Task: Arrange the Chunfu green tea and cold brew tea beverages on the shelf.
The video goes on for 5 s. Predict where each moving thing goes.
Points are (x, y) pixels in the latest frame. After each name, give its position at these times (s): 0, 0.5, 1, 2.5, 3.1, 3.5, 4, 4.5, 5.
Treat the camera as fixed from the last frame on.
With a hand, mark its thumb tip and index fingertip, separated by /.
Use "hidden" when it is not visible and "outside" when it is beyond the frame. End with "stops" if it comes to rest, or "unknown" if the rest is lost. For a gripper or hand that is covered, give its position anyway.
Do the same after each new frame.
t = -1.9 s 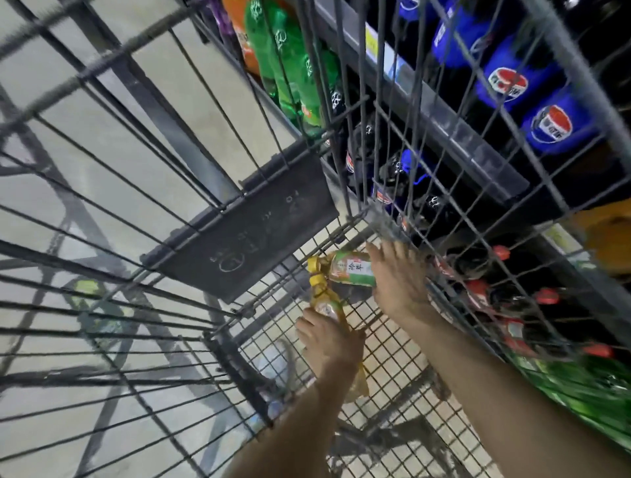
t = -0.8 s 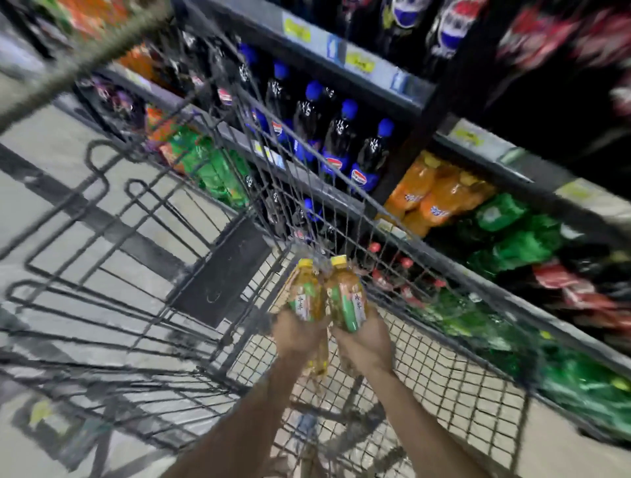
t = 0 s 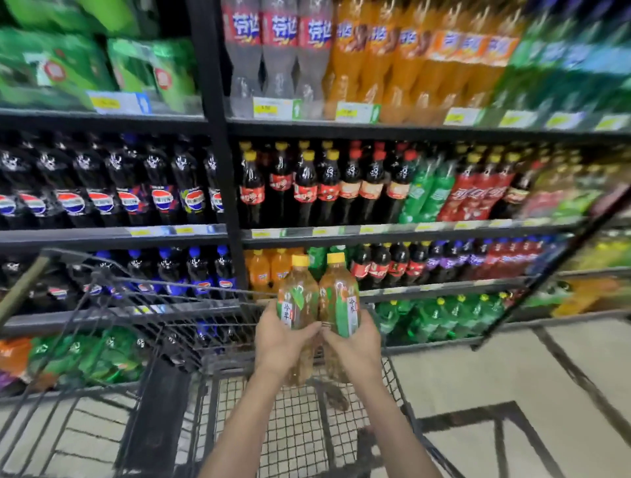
yellow-capped cold brew tea bottle: (298, 313) (540, 292) outside outside outside outside outside outside outside
yellow-capped cold brew tea bottle: (339, 310) (629, 319) outside outside outside outside outside outside outside
left hand: (321, 326)/(296, 310) (595, 329)/(535, 279) outside outside outside outside outside outside outside
right hand: (317, 329)/(336, 316) (574, 335)/(614, 319) outside outside outside outside outside outside outside

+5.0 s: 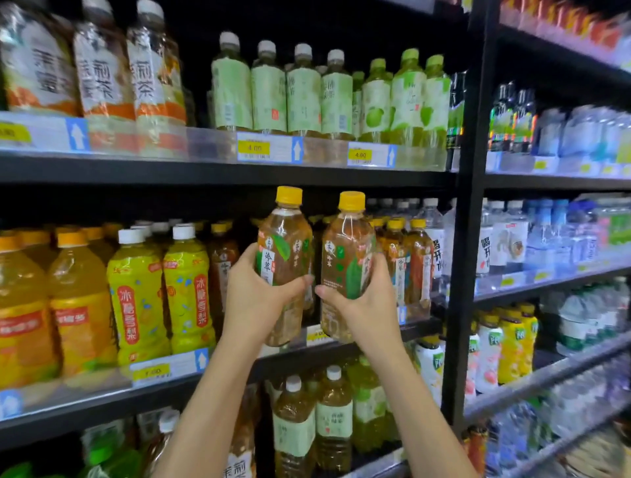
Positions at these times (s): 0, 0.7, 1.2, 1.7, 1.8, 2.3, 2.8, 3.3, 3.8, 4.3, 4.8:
yellow-capped cold brew tea bottle: (285, 266) (278, 275) (272, 281) (267, 282) (268, 282) (270, 282) (274, 265) stops
yellow-capped cold brew tea bottle: (347, 266) (330, 267) (317, 273) (314, 275) (313, 275) (311, 275) (312, 257) stops
left hand: (315, 280)/(288, 252) (301, 281)/(272, 260) (306, 284)/(271, 267) (294, 300)/(267, 271) (294, 300)/(267, 270) (297, 300)/(270, 267) (295, 262)/(274, 218) (285, 179)/(270, 134) (261, 112)/(246, 68) (257, 85)/(223, 36) (251, 83)/(240, 35)
right hand: (315, 289)/(347, 254) (300, 289)/(333, 253) (298, 301)/(322, 267) (312, 299)/(325, 259) (311, 299)/(324, 259) (310, 298)/(322, 258) (316, 266)/(327, 216) (298, 193)/(304, 135) (297, 113)/(303, 64) (276, 82)/(268, 35) (268, 84)/(260, 48)

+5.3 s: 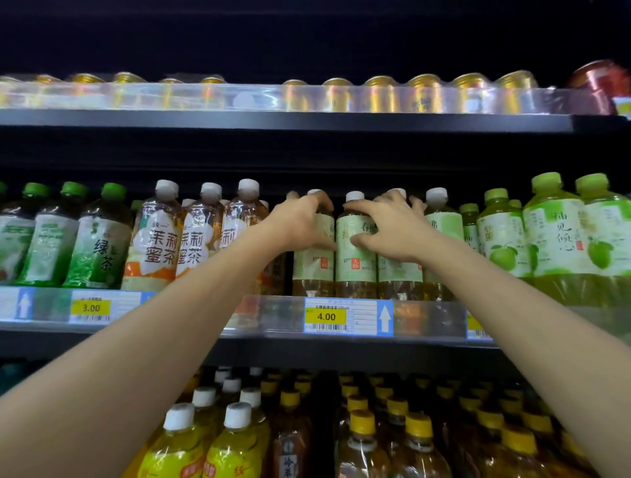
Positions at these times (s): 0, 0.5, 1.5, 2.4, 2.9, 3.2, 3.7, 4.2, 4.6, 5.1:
white-capped Chunfu green tea bottle: (399, 266) (399, 266) (399, 266) (399, 266) (399, 266) (400, 253) (398, 256) (397, 251) stops
white-capped Chunfu green tea bottle: (444, 235) (444, 235) (444, 235) (444, 235) (444, 235) (442, 248) stops
left hand: (338, 243)/(330, 206) (335, 255)/(328, 206) (330, 258)/(329, 205) (327, 260)/(328, 206) (377, 222)/(373, 185) (422, 234)/(400, 189) (424, 243)/(408, 202) (425, 251)/(403, 203) (417, 251)/(401, 203) (415, 249)/(402, 201)
right hand: (350, 233)/(345, 198) (344, 235)/(342, 196) (342, 246)/(341, 199) (344, 243)/(346, 200) (436, 201)/(428, 182) (432, 228)/(437, 185) (426, 230)/(426, 190) (424, 237)/(422, 201) (426, 242)/(422, 201) (422, 243)/(423, 200)

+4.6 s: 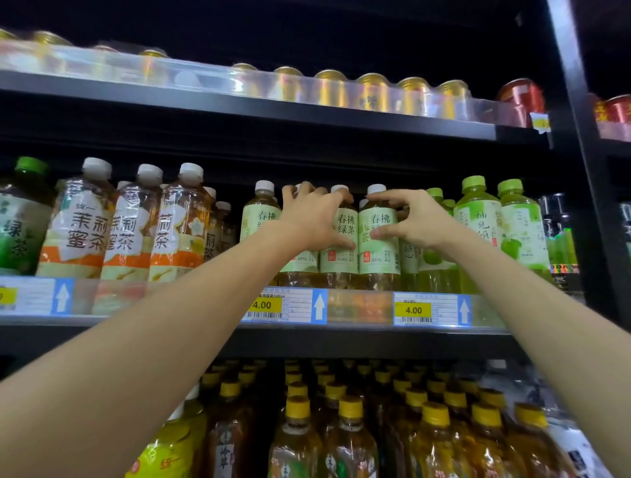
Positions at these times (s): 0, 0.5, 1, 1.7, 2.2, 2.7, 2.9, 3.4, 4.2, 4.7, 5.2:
white-capped Chunfu green tea bottle: (378, 241) (379, 241) (384, 242) (369, 252) (369, 252) hidden hidden hidden hidden hidden hidden
green-capped green tea bottle: (18, 229) (18, 229) (18, 229) (18, 229) (18, 229) (18, 229) (18, 229) (18, 229) (5, 230) stops
left hand: (358, 243)/(348, 196) (357, 242)/(349, 195) (353, 243)/(348, 194) (277, 225)/(273, 179) outside outside outside outside outside outside outside
right hand: (368, 235)/(366, 196) (364, 236)/(368, 195) (375, 235)/(371, 194) (311, 226)/(322, 175) (18, 226)/(59, 158) outside outside outside/(13, 165) outside/(12, 168) outside/(12, 164) (2, 188)/(14, 167)

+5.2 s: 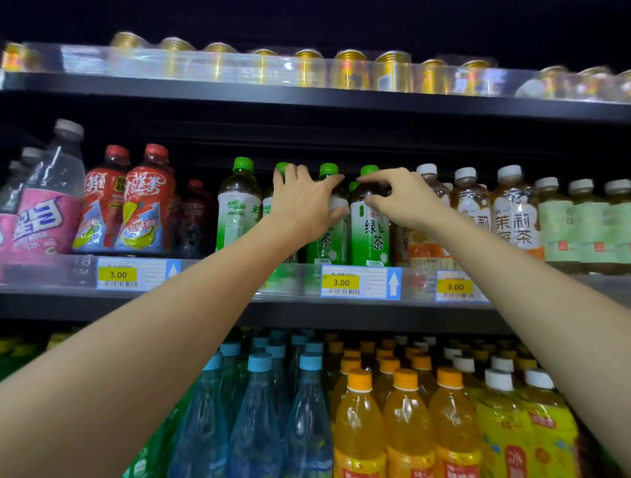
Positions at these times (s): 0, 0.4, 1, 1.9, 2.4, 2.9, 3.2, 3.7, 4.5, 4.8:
green-capped green tea bottle: (239, 212) (239, 212) (239, 212) (239, 212) (229, 225) (228, 228) (229, 227) stops
green-capped green tea bottle: (275, 210) (275, 210) (275, 210) (275, 210) (278, 230) (276, 230) (273, 229) (268, 230) (260, 227) (259, 229)
green-capped green tea bottle: (370, 228) (371, 228) (368, 211) stops
left hand: (346, 204)/(338, 169) (353, 208)/(339, 174) (330, 199)/(326, 167) (263, 202)/(231, 159) (261, 204)/(231, 154) (258, 198)/(237, 155) (255, 201)/(236, 156) (248, 193)/(239, 146) (254, 198)/(246, 162) (255, 197)/(247, 167)
right hand: (366, 195)/(358, 175) (367, 196)/(358, 175) (372, 190)/(369, 164) (270, 198)/(280, 167) (264, 197)/(272, 171) (263, 198)/(271, 172) (269, 200)/(273, 173) (265, 201)/(266, 176) (265, 203)/(264, 170) (271, 206)/(270, 171)

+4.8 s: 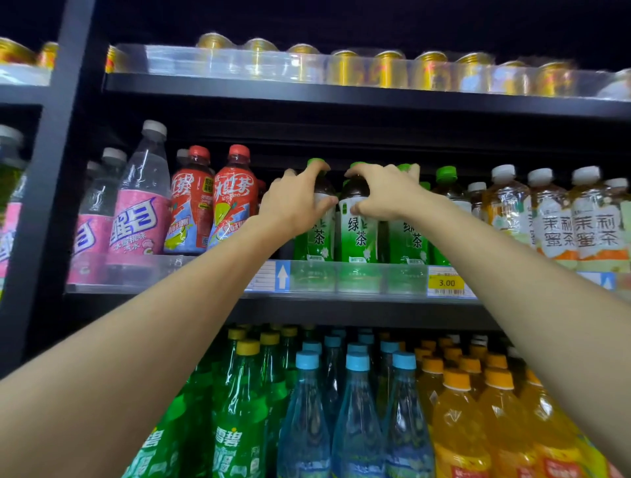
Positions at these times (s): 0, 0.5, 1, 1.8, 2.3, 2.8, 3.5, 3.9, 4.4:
green-capped green tea bottle: (358, 230) (360, 229) (401, 197) (401, 197) (401, 197) (401, 197) hidden hidden hidden
left hand: (336, 198)/(324, 168) (339, 198)/(323, 169) (340, 195)/(320, 168) (457, 222)/(429, 172) outside outside outside outside outside
right hand: (352, 207)/(347, 172) (357, 205)/(345, 172) (360, 204)/(356, 171) (523, 240)/(510, 186) outside outside outside outside outside

